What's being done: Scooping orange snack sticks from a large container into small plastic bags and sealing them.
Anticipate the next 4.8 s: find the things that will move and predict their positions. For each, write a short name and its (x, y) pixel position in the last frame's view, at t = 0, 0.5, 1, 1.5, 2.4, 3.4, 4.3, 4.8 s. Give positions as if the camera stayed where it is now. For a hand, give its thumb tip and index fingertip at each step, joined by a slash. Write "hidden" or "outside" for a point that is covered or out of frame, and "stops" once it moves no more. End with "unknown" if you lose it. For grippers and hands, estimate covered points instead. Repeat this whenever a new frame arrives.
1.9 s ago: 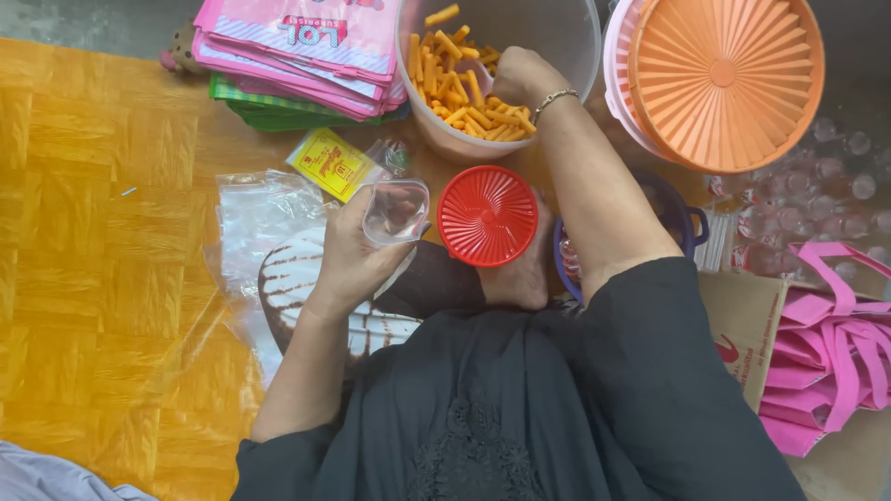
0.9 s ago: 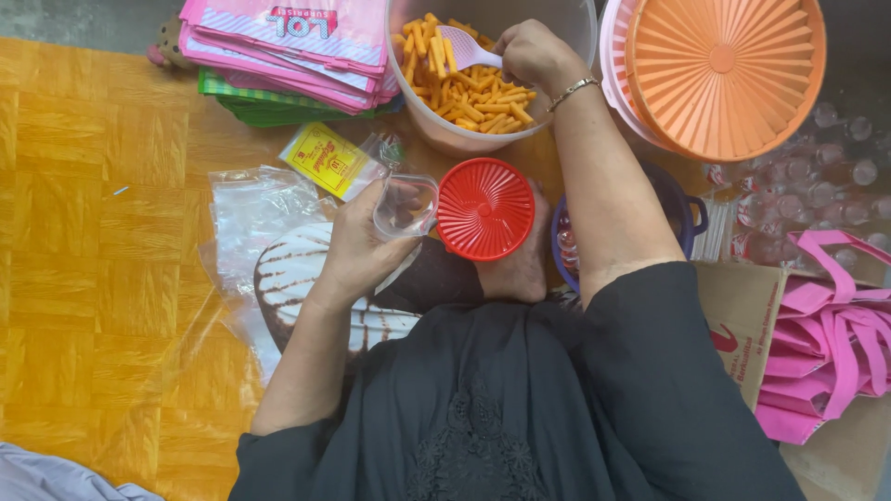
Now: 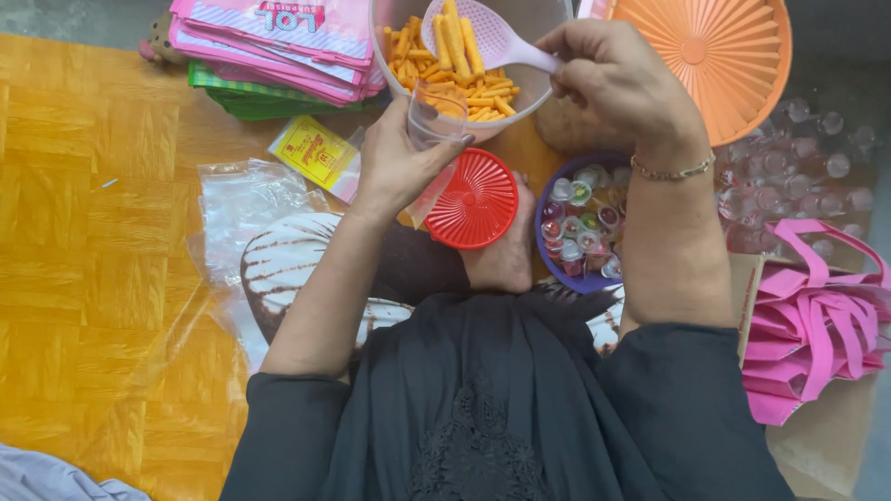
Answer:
lilac plastic rice paddle: (490, 39) (494, 103) (523, 41) (520, 34) (437, 90) (436, 52) (505, 170) (495, 189)
small clear zip bag: (436, 135) (450, 163) (442, 166) (439, 138) (417, 158) (410, 164) (450, 205) (470, 202)
left hand: (465, 144)/(431, 115) (478, 176)/(448, 129) (474, 182)/(455, 150) (469, 150)/(425, 101) (446, 178)/(420, 143) (440, 183)/(416, 151) (460, 231)/(439, 181) (494, 237)/(458, 182)
right hand: (569, 76)/(534, 61) (573, 141)/(542, 125) (566, 77)/(556, 62) (576, 76)/(557, 60) (482, 81)/(475, 84) (499, 73)/(473, 66) (581, 156)/(557, 155) (538, 190)/(548, 188)

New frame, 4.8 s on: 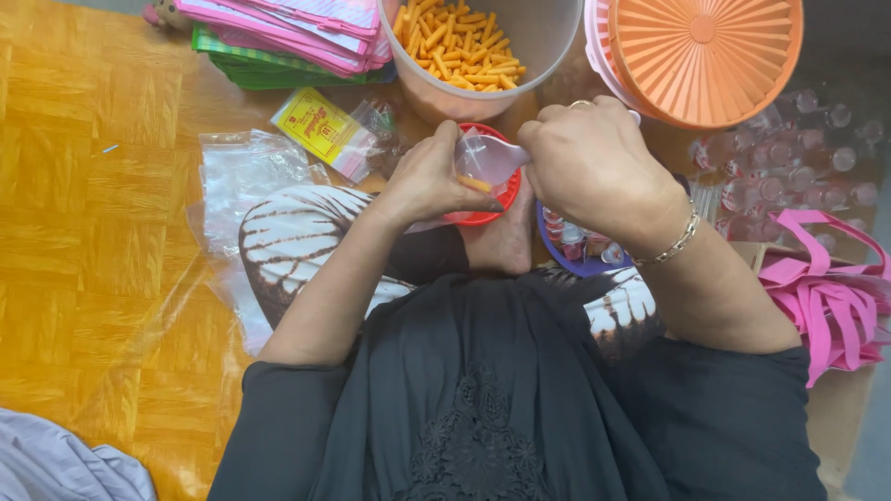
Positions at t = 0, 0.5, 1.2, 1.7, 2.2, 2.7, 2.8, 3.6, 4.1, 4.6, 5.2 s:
lilac plastic rice paddle: (497, 156) (512, 148) (571, 79) (564, 84) (546, 90) (585, 81) (584, 81) (512, 127) (515, 133) (491, 138) (498, 5)
small clear zip bag: (471, 173) (467, 186) (482, 158) (503, 156) (512, 161) (510, 156) (506, 156) (474, 198) (488, 185) (482, 189) (415, 155)
left hand: (494, 209)/(458, 152) (469, 179)/(475, 146) (486, 159)/(489, 145) (495, 169)/(505, 127) (498, 161)/(516, 150) (500, 180)/(503, 114) (506, 194)/(501, 122) (499, 195)/(483, 182) (515, 217)/(497, 114) (479, 187)/(478, 134) (433, 173)/(403, 123)
right hand: (541, 157)/(551, 157) (575, 150)/(575, 153) (662, 138)/(656, 114) (550, 141)/(561, 126) (559, 140)/(574, 131) (577, 131)/(591, 124) (571, 134)/(582, 130) (504, 171)/(522, 157) (517, 169)/(525, 184) (500, 182)/(502, 188) (544, 37)/(534, 23)

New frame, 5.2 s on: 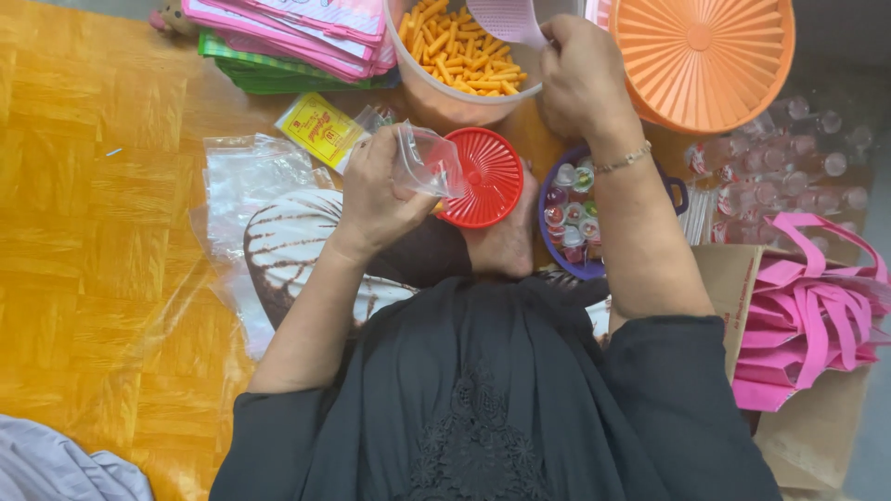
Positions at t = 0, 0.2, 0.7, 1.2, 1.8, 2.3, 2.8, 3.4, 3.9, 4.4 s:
lilac plastic rice paddle: (510, 19) (478, 20) (478, 55) (458, 67) (450, 33) outside (464, 0) (472, 95) (455, 106) (483, 22)
small clear zip bag: (427, 166) (412, 159) (389, 144) (397, 145) (392, 137) (399, 135) (409, 140) (418, 140) (433, 156) (406, 140)
left hand: (445, 184)/(417, 135) (426, 176)/(397, 128) (408, 164)/(381, 116) (415, 164)/(397, 122) (411, 156)/(387, 114) (416, 156)/(392, 113) (423, 162)/(406, 120) (427, 160)/(402, 132) (447, 174)/(427, 140) (419, 164)/(405, 122)
right hand: (554, 52)/(544, 38) (527, 41)/(513, 29) (509, 51)/(511, 50) (495, 70)/(476, 67) (499, 47)/(477, 41) (516, 19)/(491, 3) (510, 22)/(491, 13) (555, 73)/(525, 73) (507, 106)/(510, 106) (527, 41)/(515, 30)

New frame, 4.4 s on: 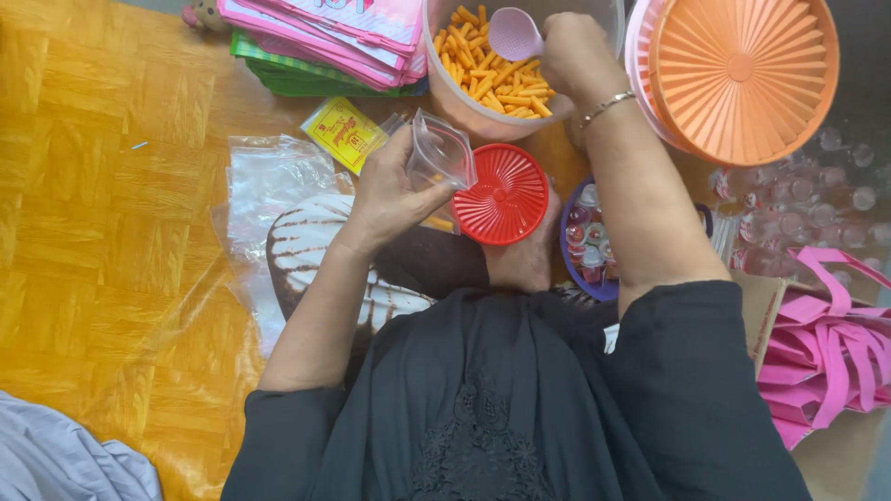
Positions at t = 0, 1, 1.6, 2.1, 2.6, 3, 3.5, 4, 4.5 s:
lilac plastic rice paddle: (518, 36) (475, 67) (490, 27) (514, 21) (515, 100) (534, 80) (525, 27) (502, 67) (482, 76)
small clear zip bag: (440, 163) (435, 164) (438, 166) (449, 149) (466, 159) (470, 152) (432, 141) (411, 137) (431, 144)
left hand: (451, 188)/(440, 145) (449, 191)/(437, 150) (449, 191)/(439, 154) (461, 174)/(448, 137) (484, 175)/(454, 146) (488, 166)/(465, 135) (455, 161)/(438, 118) (433, 158)/(416, 120) (452, 165)/(437, 128)
right hand: (562, 59)/(551, 46) (522, 83)/(498, 75) (542, 53)/(518, 47) (592, 53)/(556, 38) (600, 122)/(574, 96) (601, 122)/(584, 92) (565, 51)/(560, 38) (533, 65)/(536, 65) (534, 86)/(512, 81)

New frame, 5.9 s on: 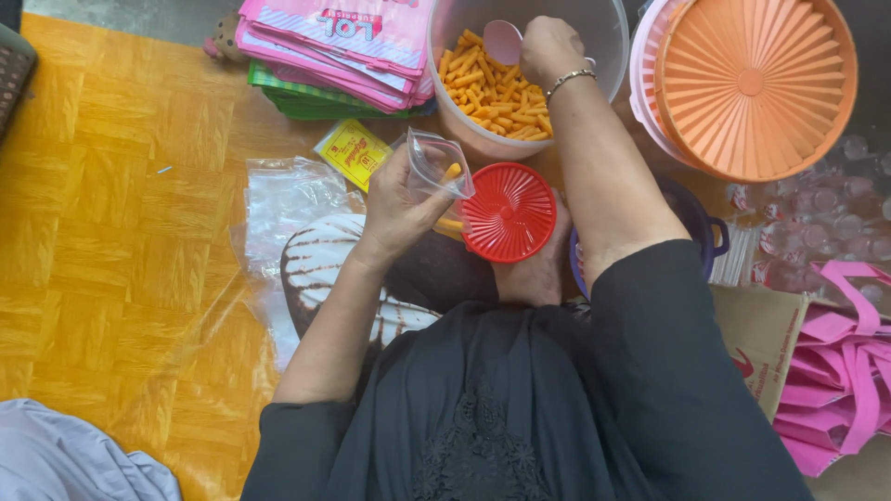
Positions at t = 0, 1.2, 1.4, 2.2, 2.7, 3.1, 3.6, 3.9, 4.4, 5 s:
lilac plastic rice paddle: (505, 43) (481, 56) (508, 52) (505, 85) (480, 91) (468, 83) (480, 43) (517, 44) (530, 203) (536, 222)
small clear zip bag: (439, 170) (437, 174) (435, 174) (436, 173) (434, 173) (431, 173) (432, 173) (450, 184) (474, 250) (490, 257)
left hand: (457, 187)/(446, 156) (454, 192)/(444, 162) (453, 193)/(442, 161) (453, 191)/(443, 161) (452, 195)/(442, 161) (448, 192)/(437, 161) (450, 190)/(439, 161) (464, 202)/(455, 170) (485, 263)/(480, 222) (495, 272)/(477, 247)
right hand: (540, 61)/(538, 56) (522, 84)/(507, 69) (542, 70)/(540, 69) (540, 84)/(540, 94) (511, 97)/(506, 99) (503, 85)/(499, 89) (525, 46)/(517, 53) (576, 30)/(579, 39) (588, 180)/(592, 193) (589, 202)/(597, 197)

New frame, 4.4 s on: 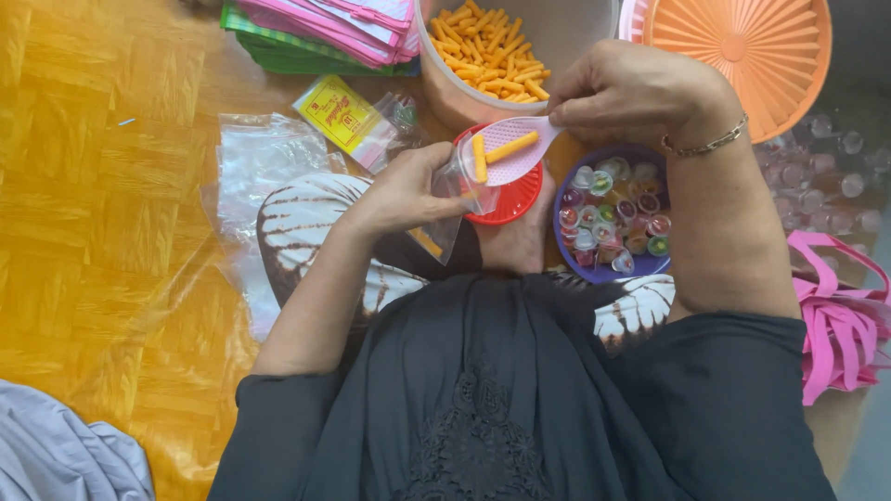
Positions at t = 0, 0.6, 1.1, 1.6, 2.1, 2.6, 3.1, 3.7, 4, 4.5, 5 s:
lilac plastic rice paddle: (512, 147) (518, 166) (554, 125) (512, 150) (630, 163) (644, 182) (644, 175) (650, 176) (628, 190) (592, 200) (578, 195)
small clear zip bag: (457, 195) (472, 205) (482, 176) (492, 214) (547, 198) (552, 221) (553, 209) (554, 222) (548, 243) (540, 261) (533, 264)
left hand: (467, 206)/(463, 168) (476, 219)/(459, 195) (489, 197)/(475, 167) (538, 206)/(490, 155) (511, 226)/(531, 214) (525, 264)/(518, 250) (526, 258)/(538, 208) (520, 260)/(548, 226) (542, 260)/(549, 235) (560, 267)/(558, 261) (561, 281)/(576, 224)
right hand: (569, 122)/(572, 138) (570, 143)/(577, 141) (613, 120)/(654, 135) (533, 189)/(536, 167) (597, 202)/(620, 207) (604, 209)/(613, 230) (618, 206)/(628, 224) (618, 214)/(630, 226) (601, 231)/(614, 240) (581, 238)/(593, 240) (579, 229)/(589, 227)

